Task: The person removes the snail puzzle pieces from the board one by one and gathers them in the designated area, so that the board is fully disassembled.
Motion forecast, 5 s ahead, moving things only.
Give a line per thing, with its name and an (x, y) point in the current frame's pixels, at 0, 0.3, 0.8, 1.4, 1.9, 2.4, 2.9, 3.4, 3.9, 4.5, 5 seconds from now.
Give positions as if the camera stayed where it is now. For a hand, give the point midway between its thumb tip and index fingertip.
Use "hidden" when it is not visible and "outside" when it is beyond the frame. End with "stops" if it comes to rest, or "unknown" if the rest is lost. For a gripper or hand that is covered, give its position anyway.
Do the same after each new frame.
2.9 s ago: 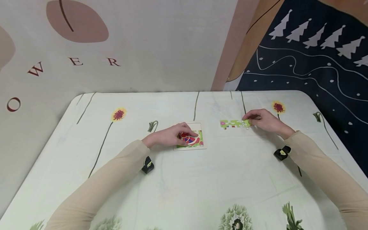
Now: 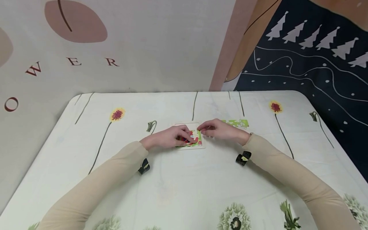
green and white puzzle piece with red tab: (197, 134) (197, 134) (196, 133) (196, 133) (196, 133) (200, 130) (209, 129) (219, 128) (230, 126) (240, 127) (245, 129)
right hand: (195, 131) (195, 131) (194, 132) (195, 131) (195, 130) (198, 125) (208, 124) (218, 124) (229, 122) (238, 123) (243, 125)

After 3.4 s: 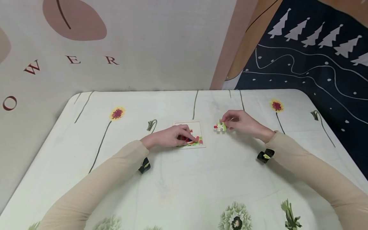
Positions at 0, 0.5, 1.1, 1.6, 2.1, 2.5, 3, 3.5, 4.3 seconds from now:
green and white puzzle piece with red tab: (220, 127) (231, 126) (241, 126) (246, 129) stops
right hand: (219, 123) (229, 121) (239, 122) (244, 124) (246, 127) (245, 128) (245, 128) (245, 127) (239, 122)

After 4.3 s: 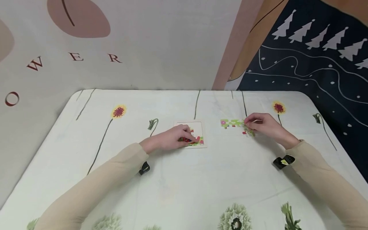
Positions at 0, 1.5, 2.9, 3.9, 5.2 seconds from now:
red and yellow snail shell puzzle piece: hidden (189, 132) (190, 132) (191, 130) (216, 125)
left hand: (187, 144) (178, 142) stops
right hand: (241, 123) (199, 128) (186, 128) (188, 127) (214, 119)

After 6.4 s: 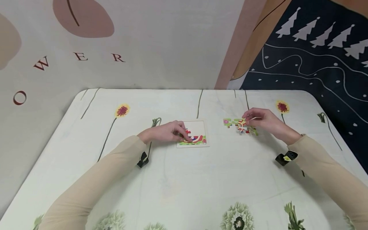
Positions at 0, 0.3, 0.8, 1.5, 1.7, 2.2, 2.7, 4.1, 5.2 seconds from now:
right hand: (239, 120) (239, 124) (239, 126) (238, 127) (238, 127) (239, 124) (230, 122) (194, 127) (183, 131)

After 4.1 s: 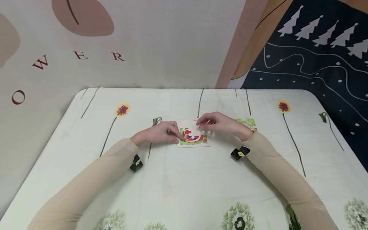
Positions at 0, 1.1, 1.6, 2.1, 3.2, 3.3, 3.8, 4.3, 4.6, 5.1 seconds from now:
green-edged puzzle piece with red patch: (185, 132) (185, 132) (185, 132) (185, 132) (197, 127) (198, 128) (209, 128) (222, 128) (227, 129) (232, 131)
right hand: (194, 127) (184, 130) (183, 129) (182, 129) (194, 123) (195, 123) (206, 123) (218, 123) (222, 125) (228, 127)

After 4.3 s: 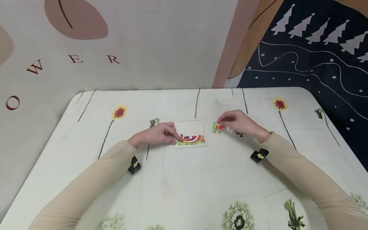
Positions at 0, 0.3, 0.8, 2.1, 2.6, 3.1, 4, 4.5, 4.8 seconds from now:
green-edged puzzle piece with red patch: (219, 127) (224, 129) (229, 130) (228, 131) (228, 131) hidden hidden hidden hidden
left hand: (174, 142) (174, 142) (174, 142) (174, 142) (175, 144) (183, 140) stops
right hand: (215, 123) (219, 124) (225, 127) (225, 127) (220, 129) (211, 132) (199, 136) stops

